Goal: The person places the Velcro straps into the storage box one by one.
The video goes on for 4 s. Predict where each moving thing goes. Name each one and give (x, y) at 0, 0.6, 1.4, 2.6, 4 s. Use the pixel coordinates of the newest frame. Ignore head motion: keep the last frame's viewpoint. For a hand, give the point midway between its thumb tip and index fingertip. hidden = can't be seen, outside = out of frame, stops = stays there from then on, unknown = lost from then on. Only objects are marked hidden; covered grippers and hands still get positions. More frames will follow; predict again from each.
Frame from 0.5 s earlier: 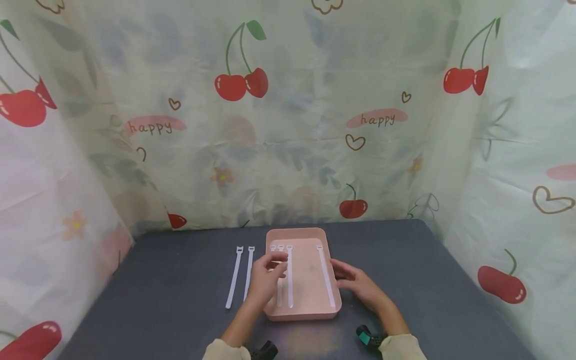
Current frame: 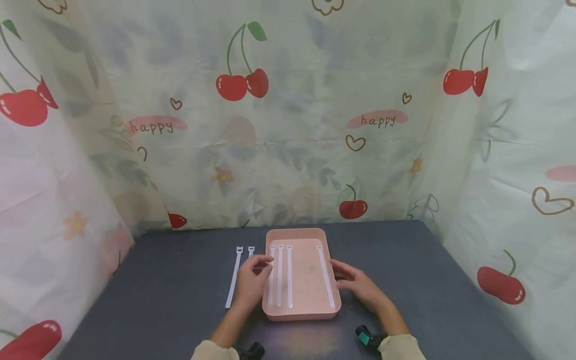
left hand: (272, 259) (254, 258) (244, 264) (238, 266) (234, 271)

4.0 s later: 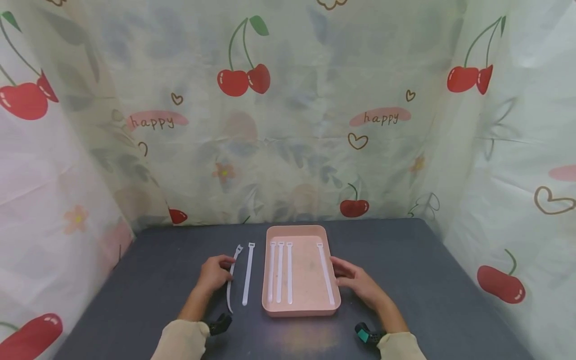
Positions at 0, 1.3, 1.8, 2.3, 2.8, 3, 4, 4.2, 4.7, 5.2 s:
white Velcro strap: (230, 277) (260, 255) (282, 259) (295, 269) (301, 277) (303, 276) (306, 278) (306, 278) (309, 277) (315, 274)
left hand: (234, 267) (262, 248) (284, 248) (296, 256) (301, 263) (303, 265) (308, 267) (308, 266) (310, 266) (316, 263)

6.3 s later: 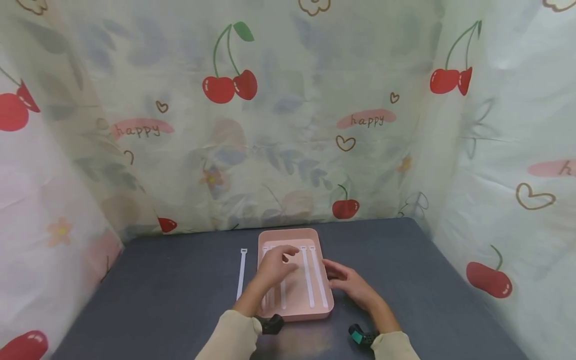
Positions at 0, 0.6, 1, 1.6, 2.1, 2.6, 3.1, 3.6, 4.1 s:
white Velcro strap: (241, 278) (241, 278) (241, 278) (237, 282) (236, 283) (236, 285) (236, 282) (241, 272) (256, 266)
left hand: (297, 255) (274, 255) (260, 258) (249, 266) (246, 269) (243, 269) (245, 264) (248, 248) (259, 238)

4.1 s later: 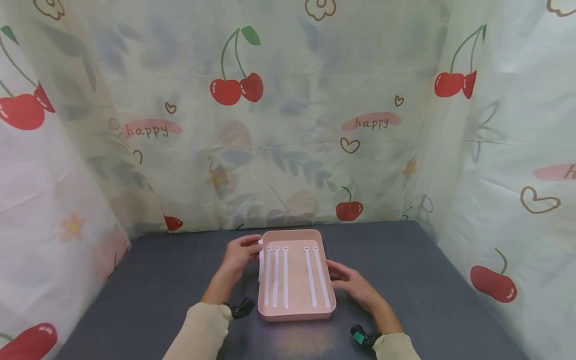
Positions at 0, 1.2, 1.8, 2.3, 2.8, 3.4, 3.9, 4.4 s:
white Velcro strap: (261, 261) (294, 268) (298, 271) (299, 274) stops
left hand: (263, 238) (294, 249) (298, 258) (298, 264) stops

